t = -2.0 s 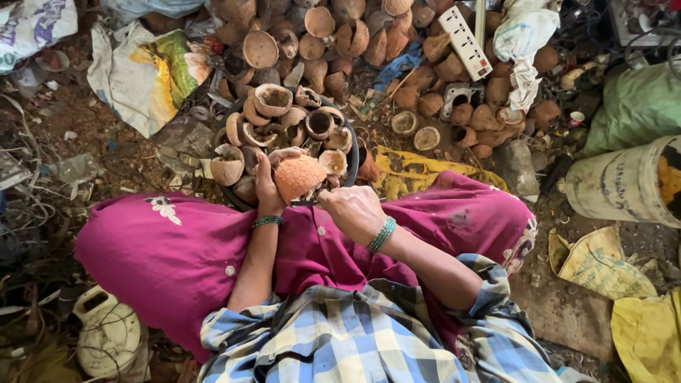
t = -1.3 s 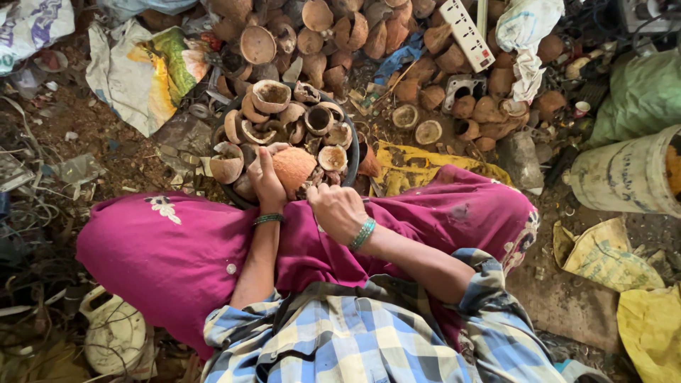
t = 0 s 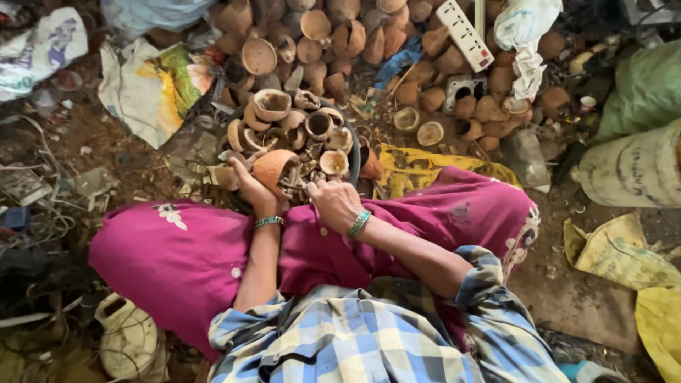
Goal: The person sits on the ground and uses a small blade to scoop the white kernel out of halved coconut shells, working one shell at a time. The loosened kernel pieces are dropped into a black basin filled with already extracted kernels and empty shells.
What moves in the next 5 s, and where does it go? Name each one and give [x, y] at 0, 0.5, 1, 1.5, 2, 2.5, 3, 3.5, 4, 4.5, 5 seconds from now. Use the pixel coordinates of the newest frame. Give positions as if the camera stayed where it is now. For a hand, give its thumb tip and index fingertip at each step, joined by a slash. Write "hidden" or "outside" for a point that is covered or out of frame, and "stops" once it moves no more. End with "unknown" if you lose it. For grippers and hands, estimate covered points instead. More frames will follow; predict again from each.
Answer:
small metal blade: [297, 186] [309, 178] [297, 193] stops
left hand: [228, 158]/[260, 150] [231, 159]/[262, 149] [217, 167]/[252, 155] [218, 169]/[252, 155] [219, 169]/[251, 154] stops
right hand: [318, 200]/[316, 192] [333, 185]/[334, 185] [319, 200]/[321, 199] stops

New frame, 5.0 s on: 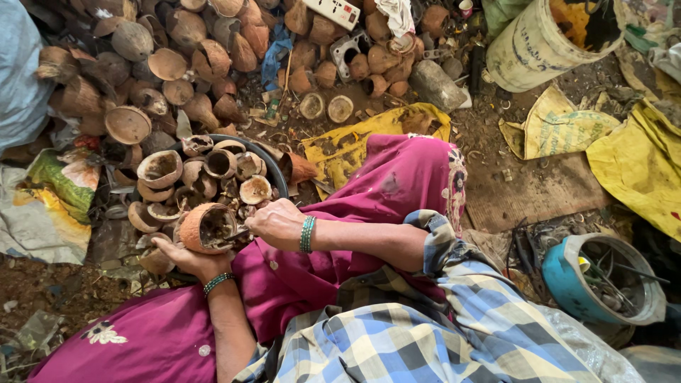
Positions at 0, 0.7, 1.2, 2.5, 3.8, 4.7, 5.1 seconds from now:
orange-brown coconut shell half: [208, 229] [209, 227] [209, 227] [210, 221] [216, 212] [184, 181] [200, 185]
small metal blade: [238, 233] [239, 232] [240, 232] [239, 218] [272, 229] [269, 208] [252, 188]
left hand: [151, 243]/[178, 206] [153, 241]/[182, 205] [152, 242]/[181, 205] [154, 233]/[172, 206] [195, 198]/[198, 193] [137, 210]/[155, 171] [138, 201]/[167, 166]
right hand: [259, 225]/[262, 226] [260, 226]/[263, 226] [259, 226]/[262, 227] [261, 214]/[263, 214] [301, 232]/[283, 223] [308, 205]/[298, 196] [295, 176]/[286, 167]

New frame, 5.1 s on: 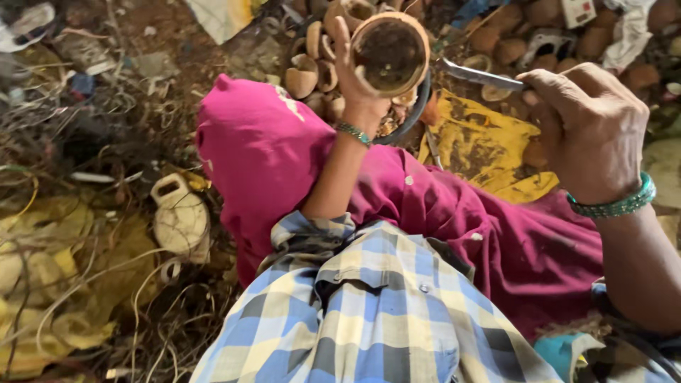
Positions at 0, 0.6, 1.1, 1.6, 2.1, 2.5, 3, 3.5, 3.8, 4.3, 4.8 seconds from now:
orange-brown coconut shell half: [389, 53] [386, 87] [390, 100] [329, 75] [324, 64] [342, 43] [334, 41] [346, 74] [366, 78] [376, 91] [379, 106]
small metal blade: [484, 78] [412, 114] [435, 103] [602, 94] outside outside [561, 61] [437, 50] [421, 85] [406, 118] [393, 132]
left hand: [340, 26]/[383, 17] [350, 65]/[372, 50] [359, 77]/[359, 65] [309, 60]/[324, 49] [299, 50]/[317, 38] [312, 35]/[330, 21] [298, 46]/[321, 24] [359, 86]/[335, 55] [375, 82]/[357, 62] [339, 56]/[382, 62] [342, 63]/[382, 75]
right hand: [532, 94]/[534, 81] [440, 119]/[440, 117] [459, 106]/[461, 108] [577, 13]/[575, 17] outside outside outside [459, 75]/[452, 60] [462, 105]/[447, 93] [435, 121]/[426, 114] [419, 131]/[425, 136]

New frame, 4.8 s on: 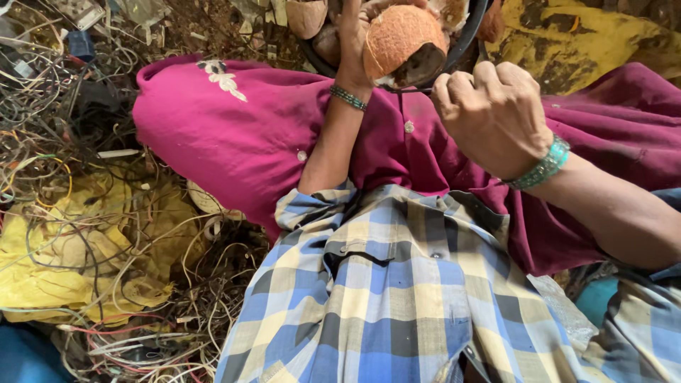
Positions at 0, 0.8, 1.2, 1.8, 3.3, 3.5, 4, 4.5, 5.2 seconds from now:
orange-brown coconut shell half: [405, 46] [399, 34] [407, 37] [409, 43] [409, 43] [410, 46] [401, 28] [411, 38] [402, 25]
small metal blade: [420, 89] [437, 79] [442, 81] [431, 83] [434, 84] [431, 84] [430, 77] [443, 81] [427, 77]
left hand: outside outside outside outside/[433, 2] outside outside/[427, 8] outside outside outside
right hand: [455, 87]/[462, 93] [477, 75]/[465, 66] [483, 82]/[468, 68] [457, 78]/[463, 70] [463, 83]/[462, 73] [458, 83]/[462, 75] [470, 70]/[467, 74] [476, 80]/[472, 71] [459, 77]/[459, 71]

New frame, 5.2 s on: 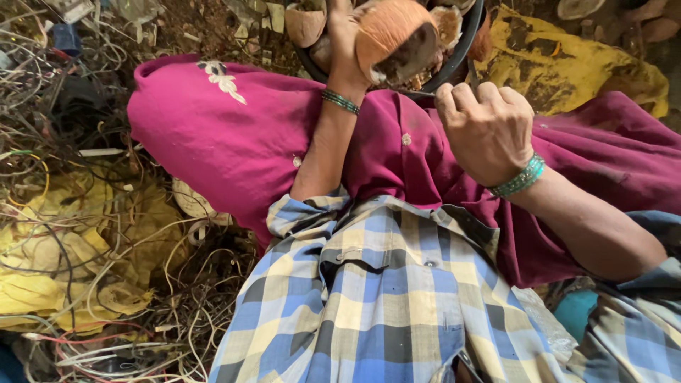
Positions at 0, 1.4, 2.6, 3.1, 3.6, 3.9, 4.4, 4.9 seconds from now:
orange-brown coconut shell half: [396, 43] [397, 57] [405, 60] [395, 38] [401, 52] [403, 60] [386, 42] [402, 52]
small metal blade: [420, 94] [413, 101] [420, 101] [414, 76] [425, 92] [419, 100] [417, 96] [427, 91]
left hand: outside outside/[406, 12] outside/[412, 17] outside unknown
right hand: [451, 96]/[450, 90] [443, 106]/[443, 103] [448, 106]/[454, 106] [450, 85]/[448, 83] [467, 101]/[460, 94] [451, 98]/[461, 106] [446, 84]/[451, 93] [462, 94]/[464, 94]

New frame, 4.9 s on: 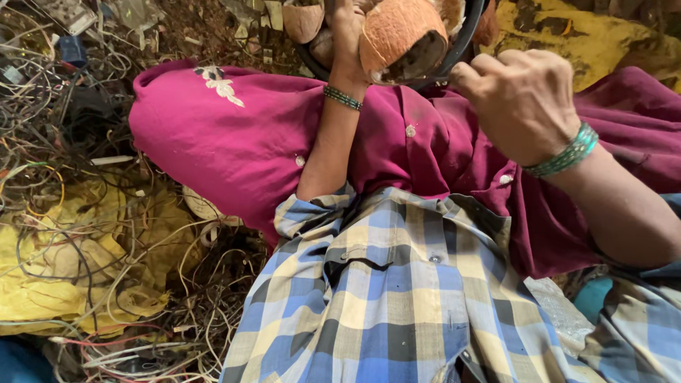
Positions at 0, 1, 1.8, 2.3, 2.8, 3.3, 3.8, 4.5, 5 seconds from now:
orange-brown coconut shell half: [403, 40] [397, 39] [402, 55] [403, 36] [402, 40] [409, 25] [403, 18] outside outside
small metal blade: [430, 80] [437, 73] [428, 97] [432, 59] [431, 63] [430, 66] [437, 50] [449, 23] [458, 2]
left hand: outside outside outside/[415, 3] outside/[418, 9] outside/[415, 1] outside outside outside outside
right hand: [466, 80]/[469, 80] [480, 79]/[470, 74] [454, 92]/[451, 91] [469, 65]/[465, 68] [461, 92]/[463, 99] [459, 77]/[456, 71] [458, 63]/[460, 57] [494, 35]/[490, 30] [500, 11]/[503, 9]

